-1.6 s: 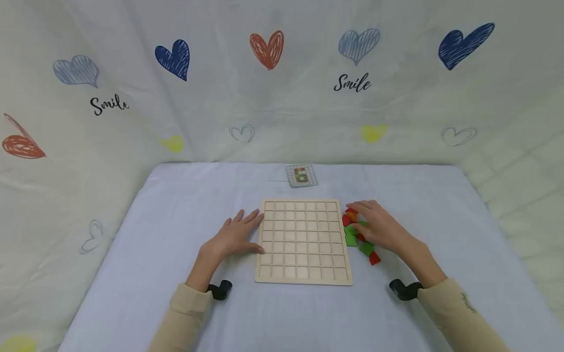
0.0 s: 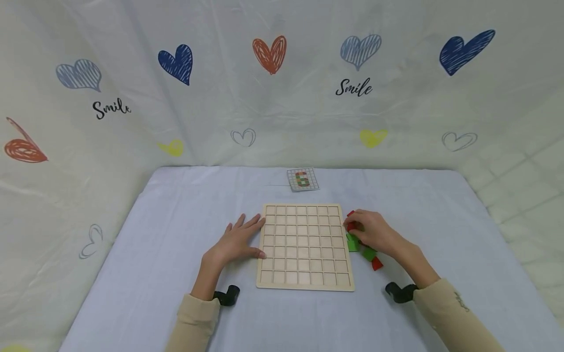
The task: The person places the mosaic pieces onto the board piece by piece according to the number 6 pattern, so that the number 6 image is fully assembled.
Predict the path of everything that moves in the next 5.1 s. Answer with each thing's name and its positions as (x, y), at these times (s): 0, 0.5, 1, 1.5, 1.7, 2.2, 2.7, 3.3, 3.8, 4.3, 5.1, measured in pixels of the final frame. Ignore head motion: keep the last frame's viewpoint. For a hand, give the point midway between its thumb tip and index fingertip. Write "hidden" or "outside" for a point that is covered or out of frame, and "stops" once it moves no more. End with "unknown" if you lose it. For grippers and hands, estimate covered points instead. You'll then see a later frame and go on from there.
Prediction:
red quarter-circle tile: (351, 226) (346, 219) (330, 219) (319, 219) (316, 219) (311, 219) (308, 220) (311, 218) stops
right hand: (355, 231) (348, 223) (333, 222) (323, 219) (320, 217) (318, 218) (317, 219) (316, 222) (323, 219) (343, 218) (378, 227)

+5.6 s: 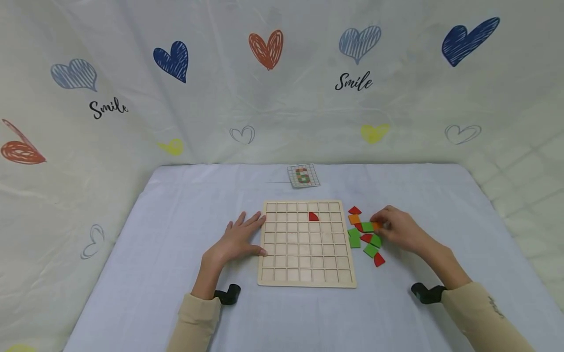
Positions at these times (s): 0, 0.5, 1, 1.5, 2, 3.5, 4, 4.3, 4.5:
orange square tile: (376, 226) (380, 220) (374, 216) (360, 213) (345, 213) (307, 214) (302, 216) stops
right hand: (381, 228) (382, 222) (379, 217) (368, 216) (352, 215) (314, 217) (307, 219) stops

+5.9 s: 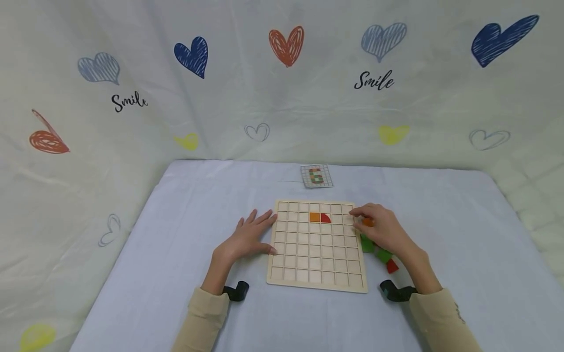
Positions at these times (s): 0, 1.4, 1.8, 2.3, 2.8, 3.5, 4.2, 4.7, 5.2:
red quarter-circle tile: hidden (375, 216) (377, 216) (380, 218) (378, 214) (364, 216) (337, 216) (321, 215) (307, 216)
right hand: (360, 220) (380, 219) (383, 220) (384, 222) (381, 217) (367, 217) (345, 215) (328, 214) (315, 214)

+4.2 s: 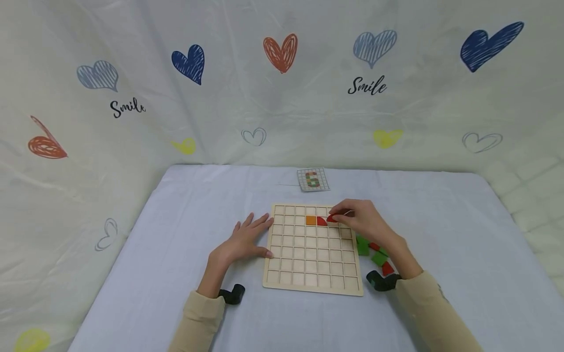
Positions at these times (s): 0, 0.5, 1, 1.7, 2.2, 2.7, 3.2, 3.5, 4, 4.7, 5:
red quarter-circle tile: (332, 219) (316, 217) (303, 219) stops
right hand: (340, 218) (324, 216) (311, 217) (305, 219) (305, 221) (310, 217) (335, 217) (350, 219) (363, 223) (374, 229) (379, 234)

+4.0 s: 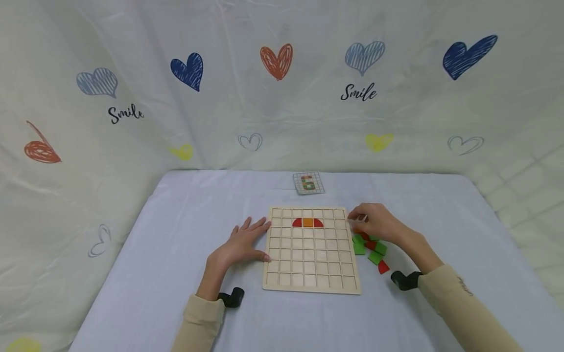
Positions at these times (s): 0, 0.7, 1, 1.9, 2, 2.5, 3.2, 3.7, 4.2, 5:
green square tile: hidden hidden (373, 232) (375, 234) (375, 234) (362, 231) (338, 228) (321, 228) (308, 230) (298, 231)
right hand: (358, 223) (369, 229) (374, 233) (377, 236) (378, 236) (368, 234) (345, 231) (329, 232) (316, 233) (304, 234)

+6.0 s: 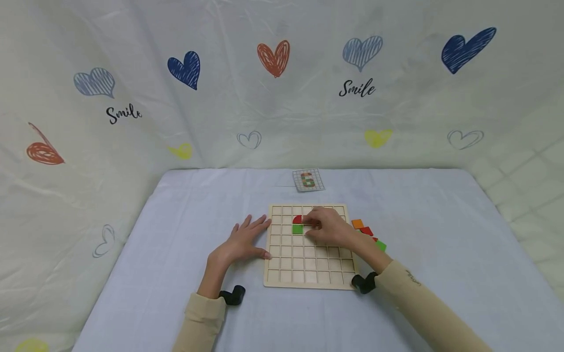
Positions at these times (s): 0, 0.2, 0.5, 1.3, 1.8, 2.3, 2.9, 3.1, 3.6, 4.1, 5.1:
orange square tile: (357, 224) (357, 224) (357, 224) (357, 224) (358, 223) (358, 223) (360, 222) (359, 223) (357, 223) (351, 224) (323, 228)
right hand: (313, 230) (319, 229) (333, 227) (361, 224) (363, 225) (363, 223) (362, 225) (363, 225) (366, 225) (359, 224) (332, 230)

